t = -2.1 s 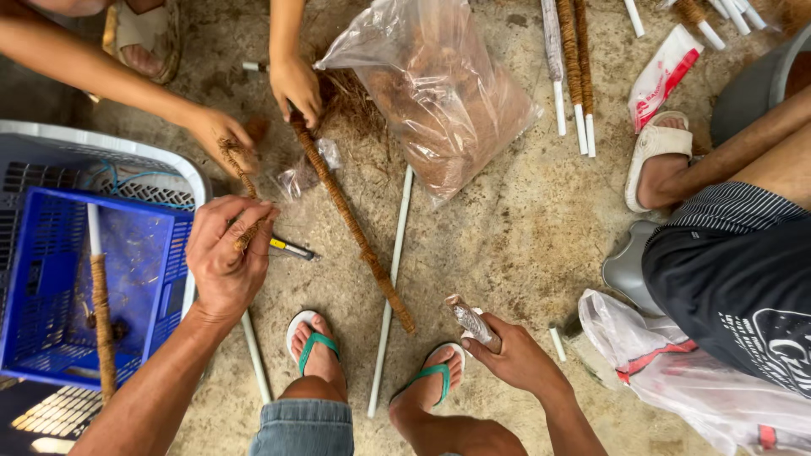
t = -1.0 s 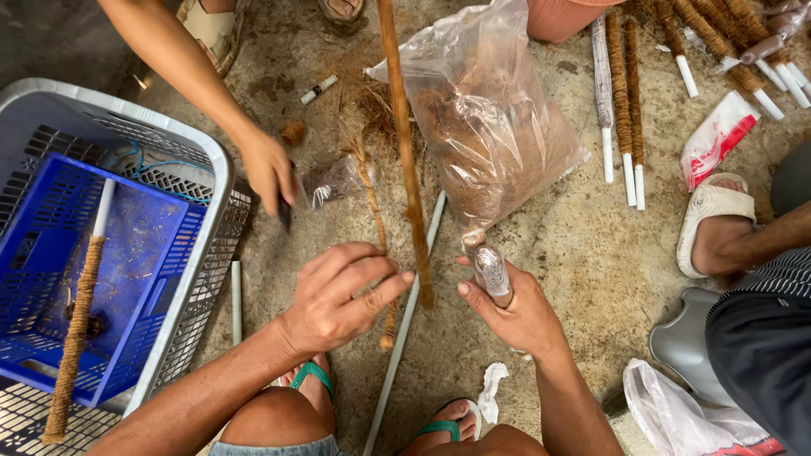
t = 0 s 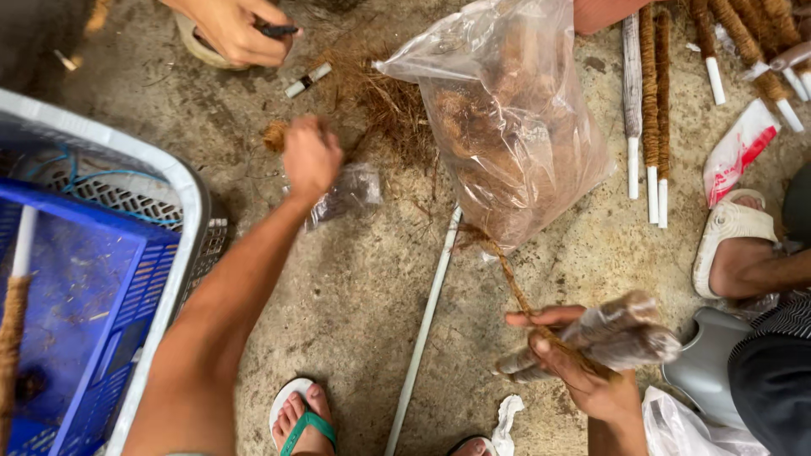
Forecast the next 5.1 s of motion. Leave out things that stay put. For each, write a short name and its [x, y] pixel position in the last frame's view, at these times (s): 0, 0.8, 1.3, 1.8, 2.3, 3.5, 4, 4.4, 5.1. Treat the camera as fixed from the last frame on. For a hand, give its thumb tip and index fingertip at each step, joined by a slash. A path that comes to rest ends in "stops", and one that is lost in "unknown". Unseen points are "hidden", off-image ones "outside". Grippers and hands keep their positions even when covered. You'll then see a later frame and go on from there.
pair of plastic-wrapped coir poles: [589, 342] [686, 368] [700, 430] outside outside outside outside stops
thin bendy coir-wrapped stick with frayed end: [526, 310] [621, 343] [595, 365] [578, 417] [597, 426] outside outside outside outside
short pipe spool with black thread: [308, 80] [331, 134] [495, 349] [530, 443] [519, 442] outside outside outside outside
left hand: [327, 132]/[327, 125] [324, 147]/[317, 136] [498, 358]/[498, 350] [527, 442]/[528, 439] [525, 443]/[521, 443] outside outside outside outside
right hand: [538, 343]/[536, 324] [638, 350]/[632, 337] [640, 360]/[623, 343] [585, 402]/[575, 391] outside outside outside outside outside

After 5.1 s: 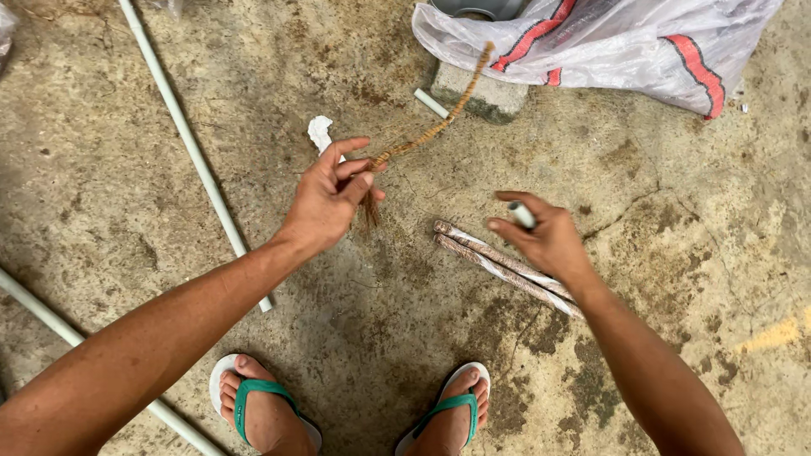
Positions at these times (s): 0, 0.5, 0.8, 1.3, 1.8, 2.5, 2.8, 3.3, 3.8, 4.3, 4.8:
thin bendy coir-wrapped stick with frayed end: [433, 130] [467, 148] [415, 241] [384, 113] [453, 140] [412, 111] [453, 127] [447, 118] [400, 153] stops
short pipe spool with black thread: [523, 217] [457, 202] [516, 182] [500, 242] [481, 189] [569, 173] [481, 189] [440, 150] [392, 134] [298, 86] [314, 97]
left hand: [369, 182]/[371, 145] [393, 191]/[397, 153] [350, 225]/[396, 205] [345, 172]/[353, 158] [391, 194]/[399, 179] [369, 178]/[371, 154] [395, 188]/[403, 164] [345, 197]/[332, 160] [59, 135]/[18, 115] [44, 118]/[9, 114] [64, 123]/[26, 117]
right hand: [494, 226]/[498, 204] [425, 206]/[419, 207] [491, 195]/[495, 207] [481, 248]/[482, 254] [455, 191]/[449, 181] [550, 169]/[578, 157] [454, 191]/[447, 187] [407, 148]/[406, 160] [351, 122]/[371, 126] [256, 89]/[283, 82] [222, 76]/[227, 34]

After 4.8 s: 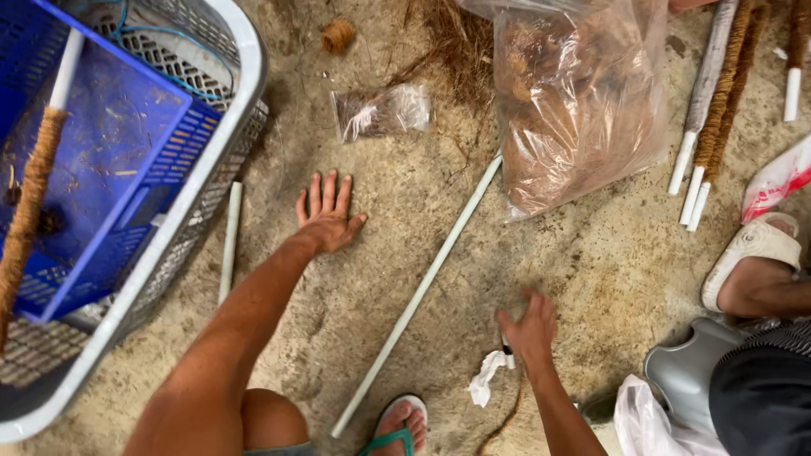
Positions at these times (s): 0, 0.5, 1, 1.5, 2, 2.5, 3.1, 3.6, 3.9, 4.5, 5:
thin bendy coir-wrapped stick with frayed end: [509, 412] [509, 412] [509, 412] [509, 412] [509, 412] [501, 407] [560, 455] outside [544, 455] [516, 419] [516, 426]
short pipe spool with black thread: [507, 351] [507, 351] [507, 351] [507, 351] [507, 351] [507, 351] [507, 351] [507, 351] [507, 351] [507, 351] [524, 348]
thin metal wire piece: hidden hidden hidden [440, 370] [389, 384] [483, 450] [474, 442] [496, 454] outside [454, 426] [444, 427]
left hand: [371, 212]/[352, 169] [290, 157]/[264, 148] [384, 236]/[392, 239] [429, 315]/[432, 317] [450, 451]/[455, 432] outside outside outside outside [456, 450]/[439, 450] [450, 449]/[429, 454]
right hand: [488, 302]/[521, 273] [518, 222]/[561, 208] [447, 304]/[456, 274] [470, 430]/[463, 415] [450, 412]/[443, 406] [522, 412]/[536, 403] outside outside outside [513, 403]/[515, 391] [528, 363]/[542, 345]

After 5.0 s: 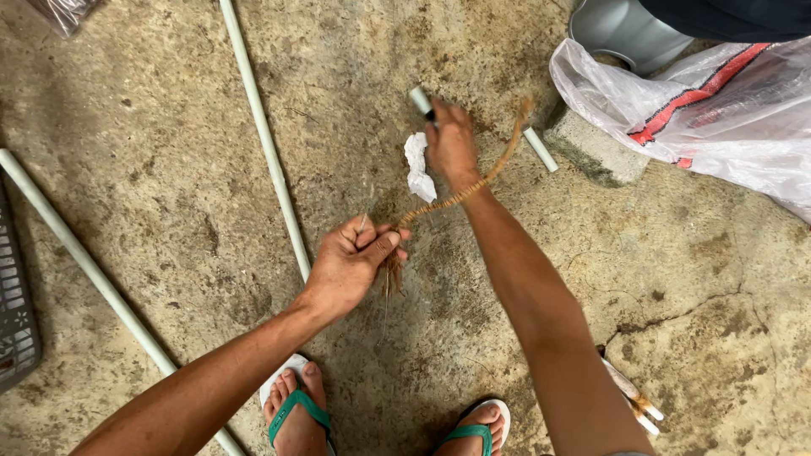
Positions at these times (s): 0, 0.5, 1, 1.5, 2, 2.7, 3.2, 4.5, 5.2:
thin bendy coir-wrapped stick with frayed end: [475, 187] [447, 140] [432, 252] [509, 154] [572, 241] [554, 208] [551, 241] [723, 245] [600, 216]
short pipe spool with black thread: [427, 110] [689, 245] outside [663, 296] [532, 278] [520, 304] [566, 359] [705, 290] [593, 267]
thin metal wire piece: [365, 215] [340, 199] [378, 211] [423, 225] [503, 291] [489, 285] [482, 291] [391, 235] hidden
left hand: [393, 235]/[366, 250] [369, 208]/[345, 225] [404, 269]/[392, 282] [425, 229]/[392, 239] [481, 285]/[452, 291] [477, 284]/[444, 283] [471, 285]/[442, 284] [411, 247]/[376, 224] [493, 260]/[507, 257]
right hand: [424, 108]/[422, 78] [680, 230]/[686, 242] outside [636, 288]/[631, 292] [513, 296]/[502, 250] [488, 317]/[479, 304] [535, 336]/[527, 326] [677, 262]/[658, 260] [563, 260]/[562, 279]

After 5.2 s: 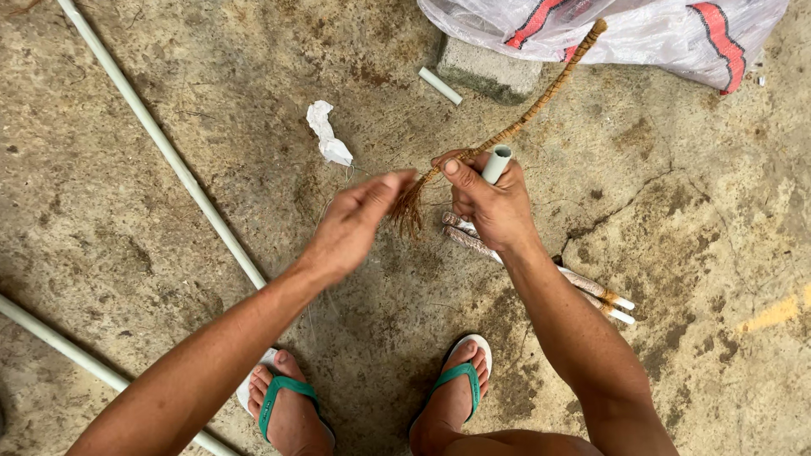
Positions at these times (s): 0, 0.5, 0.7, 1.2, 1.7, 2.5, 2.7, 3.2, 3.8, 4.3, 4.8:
thin bendy coir-wrapped stick with frayed end: [509, 130] [474, 109] [464, 118] [453, 186] [494, 262] [467, 217] [426, 220] [431, 231] [411, 182] [428, 212] [456, 238]
short pipe spool with black thread: [494, 168] [499, 215] [488, 238] [467, 263] [478, 182] [446, 245] [465, 281] [450, 281] [430, 299] [425, 319] [458, 209]
left hand: [389, 185]/[412, 183] [384, 181]/[400, 163] [392, 189]/[398, 167] [396, 223]/[401, 216] [396, 254]/[404, 250] [392, 226]/[400, 220] [387, 226]/[392, 220] [381, 211]/[386, 205] [361, 228]/[388, 201] [373, 226]/[376, 212] [390, 237]/[397, 229]
right hand: [452, 164]/[460, 185] [452, 200]/[444, 200] [449, 211]/[446, 198] [440, 224]/[441, 215] [449, 193]/[448, 195] [410, 256]/[407, 259] [435, 255]/[430, 255] [410, 280]/[399, 281] [416, 271]/[396, 256] [401, 286]/[399, 268] [420, 211]/[417, 219]

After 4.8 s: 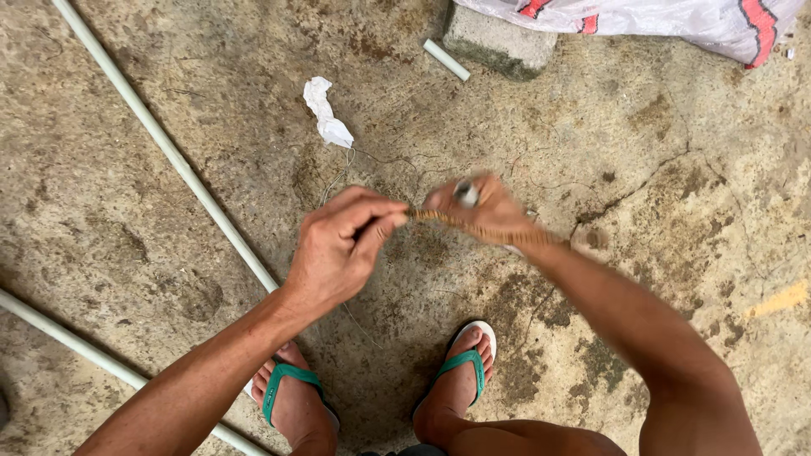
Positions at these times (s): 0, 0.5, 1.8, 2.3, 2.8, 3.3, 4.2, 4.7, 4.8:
thin bendy coir-wrapped stick with frayed end: [466, 227] [501, 286] [409, 233] [481, 309] [473, 226] [427, 186] [417, 213] [432, 213] [449, 207]
short pipe spool with black thread: [466, 194] [495, 193] [448, 280] [475, 213] [459, 209] [432, 285] [416, 318] [437, 215] [422, 263]
left hand: [396, 226]/[404, 217] [417, 267]/[425, 262] [387, 239]/[393, 244] [398, 265]/[429, 244] [399, 222]/[402, 214] [383, 200]/[380, 195] [379, 217]/[382, 206] [382, 214]/[387, 209] [375, 206]/[377, 202]
right hand: [427, 196]/[423, 204] [464, 186]/[451, 193] [454, 238]/[429, 237] [439, 209]/[429, 201] [418, 212]/[412, 218] [394, 266]/[388, 255] [409, 266]/[405, 262] [402, 217]/[399, 230] [387, 264]/[380, 266]

